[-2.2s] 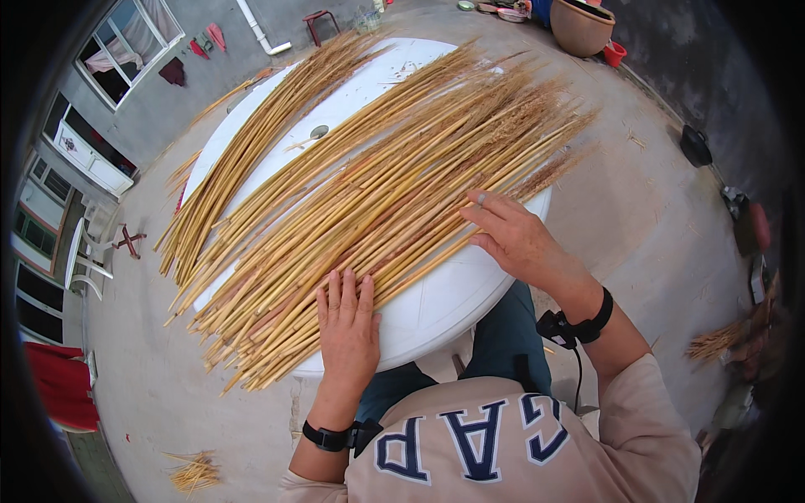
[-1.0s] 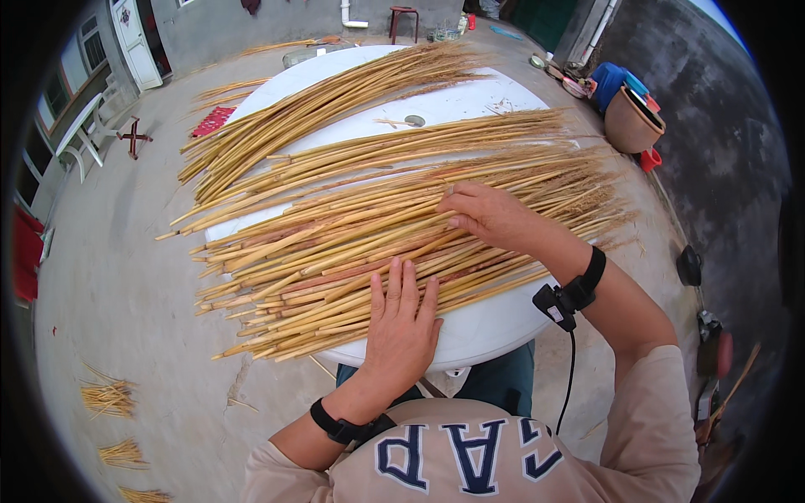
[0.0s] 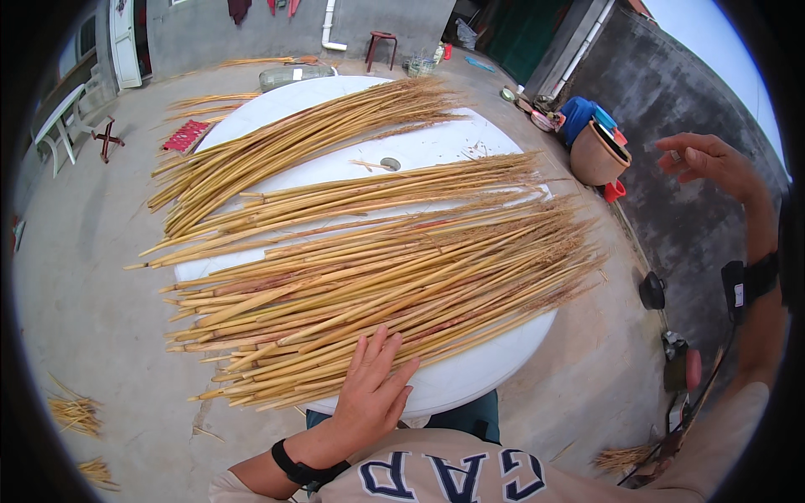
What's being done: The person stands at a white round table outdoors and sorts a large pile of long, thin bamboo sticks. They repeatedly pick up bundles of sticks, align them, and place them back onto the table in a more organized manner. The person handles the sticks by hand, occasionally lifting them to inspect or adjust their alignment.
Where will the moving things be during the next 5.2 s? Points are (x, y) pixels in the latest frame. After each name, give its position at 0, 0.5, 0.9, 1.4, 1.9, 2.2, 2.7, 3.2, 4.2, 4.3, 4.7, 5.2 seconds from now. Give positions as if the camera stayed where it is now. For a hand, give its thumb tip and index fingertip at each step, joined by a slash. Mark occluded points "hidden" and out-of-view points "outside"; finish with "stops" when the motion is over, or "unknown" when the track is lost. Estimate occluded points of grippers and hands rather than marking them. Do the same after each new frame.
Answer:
large pile of bamboo sticks: (377, 287) (362, 289) (362, 284) (356, 283) (355, 282) (354, 284) (365, 278) (369, 274) (417, 259) stops
small bunch of bamboo sticks: hidden hidden hidden (385, 186) (380, 194) (385, 180) (414, 187) (459, 281) (480, 353) (477, 355) stops
left hand: (406, 391)/(418, 360) (386, 383)/(407, 359) (386, 385)/(407, 360) (385, 385)/(406, 360) (389, 389)/(409, 360) (388, 386)/(407, 359) (385, 381)/(407, 359) (377, 377)/(401, 359) (381, 405)/(380, 381) (358, 339)/(362, 309) (310, 189)/(309, 164) (308, 204)/(313, 192)
right hand: (683, 145)/(662, 145) (406, 182)/(399, 160) (397, 239)/(382, 219) (383, 185)/(378, 177) (377, 194)/(373, 189) (384, 183)/(380, 176) (420, 193)/(415, 183) (481, 288)/(479, 280) (462, 342)/(451, 355) (466, 341)/(459, 355) (453, 353)/(449, 373) (450, 359)/(440, 379)

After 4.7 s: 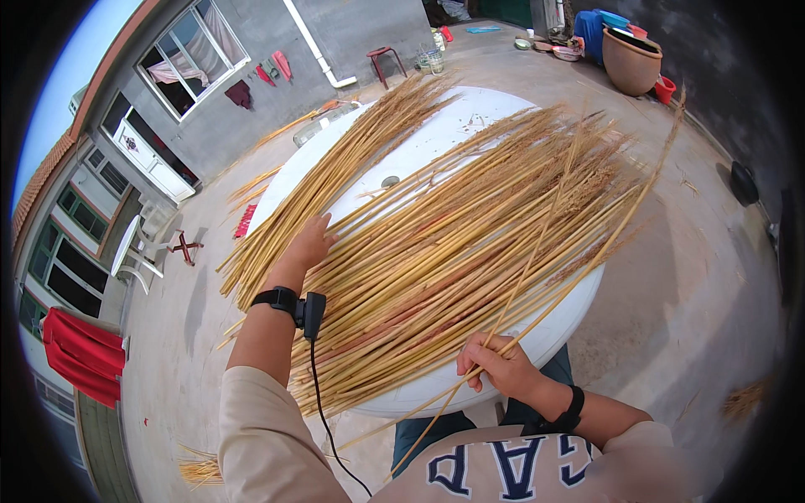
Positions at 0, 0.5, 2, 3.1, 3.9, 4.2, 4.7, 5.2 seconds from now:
single bamboo stick: hidden hidden (392, 195) (359, 159) (481, 354) hidden hidden hidden
left hand: (335, 235)/(328, 214) (337, 247)/(340, 235) (345, 237)/(347, 232) (324, 213)/(324, 213) (438, 379)/(439, 368) (342, 265)/(345, 260) (338, 252)/(349, 241) (348, 249)/(353, 242)
right hand: (471, 347)/(470, 367) (466, 354)/(462, 374) (468, 354)/(465, 373) (471, 343)/(465, 359) (478, 334)/(467, 350) (476, 337)/(466, 358) stops

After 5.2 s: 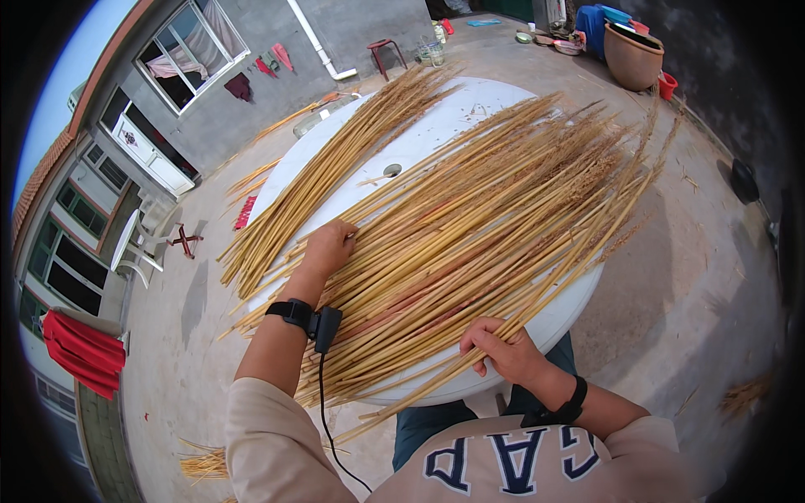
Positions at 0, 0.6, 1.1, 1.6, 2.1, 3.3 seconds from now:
single bamboo stick: hidden hidden (402, 204) (401, 200) (382, 179) (464, 353)
left hand: (349, 238)/(354, 230) (354, 241)/(359, 231) (355, 240)/(363, 229) (345, 227)/(345, 226) (342, 236)/(341, 233) (388, 357)/(386, 352)
right hand: (474, 333)/(467, 350) (475, 333)/(467, 349) (475, 334)/(467, 349) (473, 335)/(465, 353) (467, 329)/(447, 330) (485, 324)/(471, 336)

